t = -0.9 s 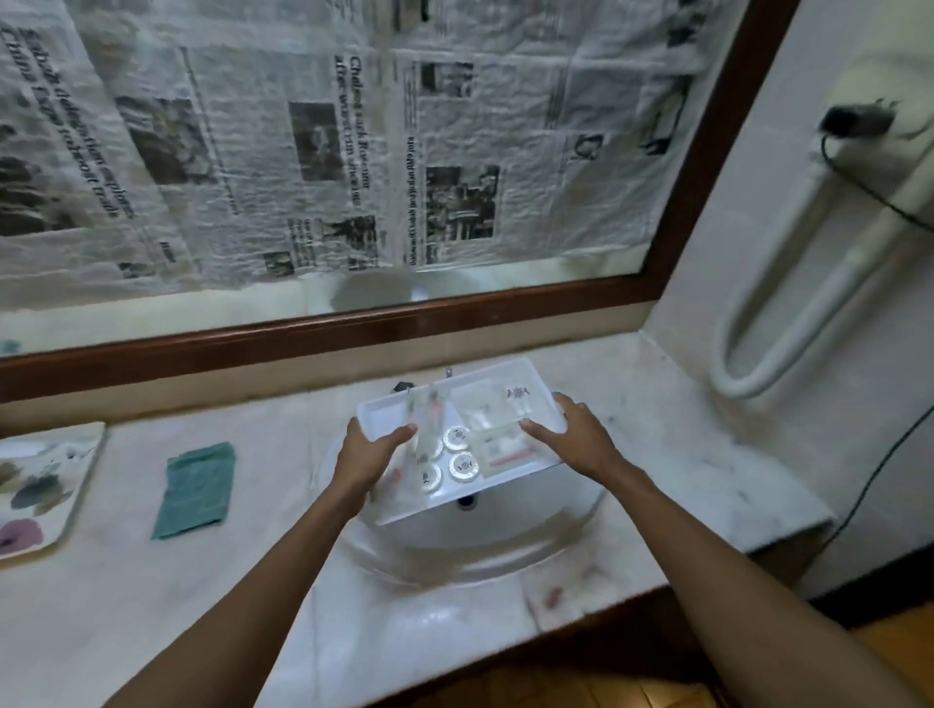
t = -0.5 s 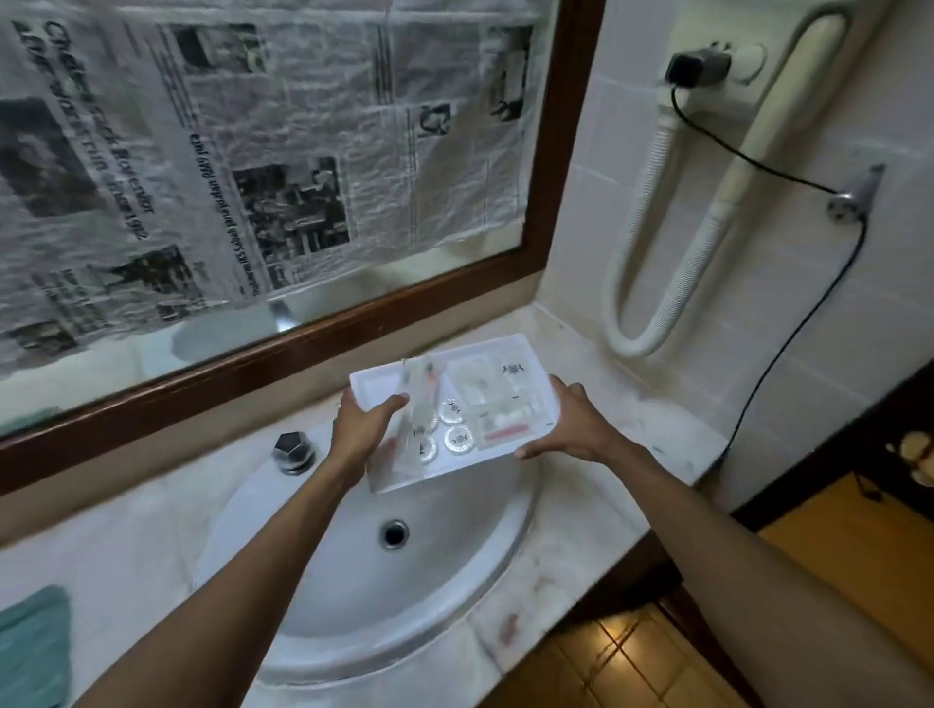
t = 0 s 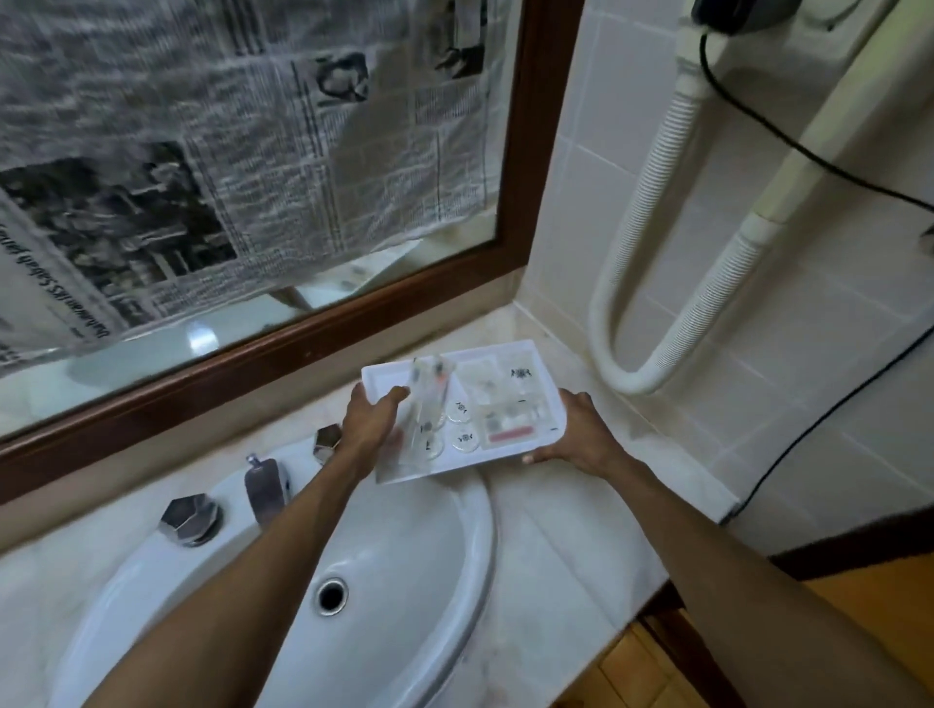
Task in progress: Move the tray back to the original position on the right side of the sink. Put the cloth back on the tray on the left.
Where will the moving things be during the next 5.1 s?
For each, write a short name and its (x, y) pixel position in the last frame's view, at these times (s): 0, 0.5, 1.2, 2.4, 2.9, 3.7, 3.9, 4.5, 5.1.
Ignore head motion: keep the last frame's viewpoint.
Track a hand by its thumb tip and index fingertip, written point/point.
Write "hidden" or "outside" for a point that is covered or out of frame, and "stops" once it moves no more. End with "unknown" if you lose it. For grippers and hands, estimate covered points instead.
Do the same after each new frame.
white plastic toiletry tray: (461, 410) (466, 388) (466, 386) (491, 352) (491, 352) hidden hidden hidden hidden
left hand: (403, 389)/(384, 388) (425, 354)/(395, 362) (445, 368)/(415, 383) (342, 402)/(343, 390) outside outside outside outside outside
right hand: (519, 469)/(539, 402) (524, 403)/(548, 354) (523, 386)/(550, 343) (403, 362)/(404, 338) (43, 604)/(41, 573) outside outside outside outside

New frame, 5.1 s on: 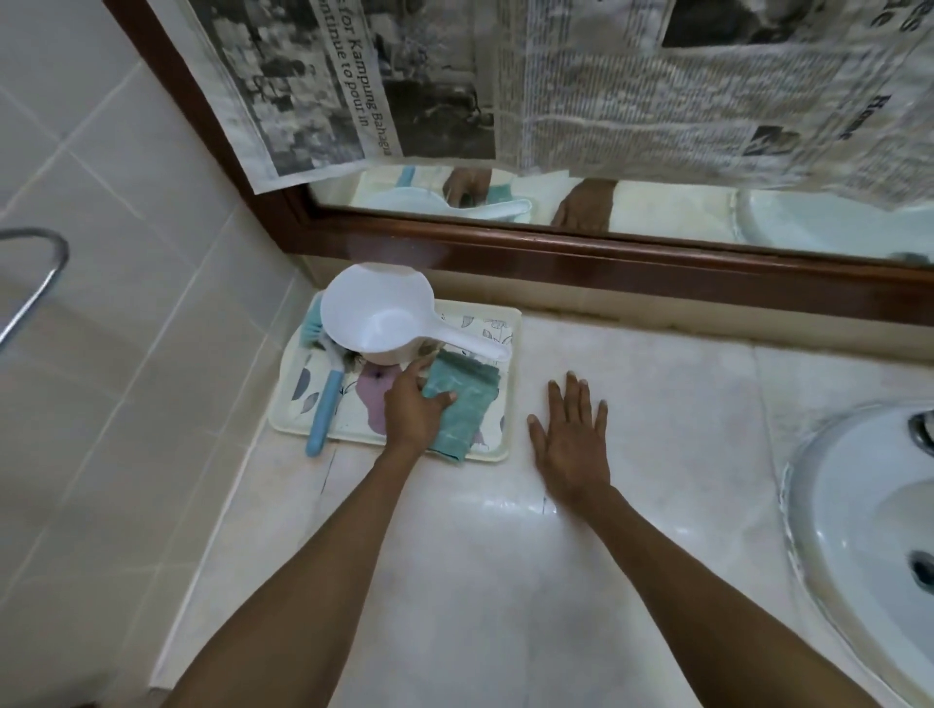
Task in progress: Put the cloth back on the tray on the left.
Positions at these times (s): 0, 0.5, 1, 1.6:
folded teal cloth: (460, 404) (466, 401) (469, 395) (466, 386)
left hand: (456, 394)/(435, 362) (458, 395)/(433, 357) (490, 412)/(478, 373) (499, 407)/(491, 385)

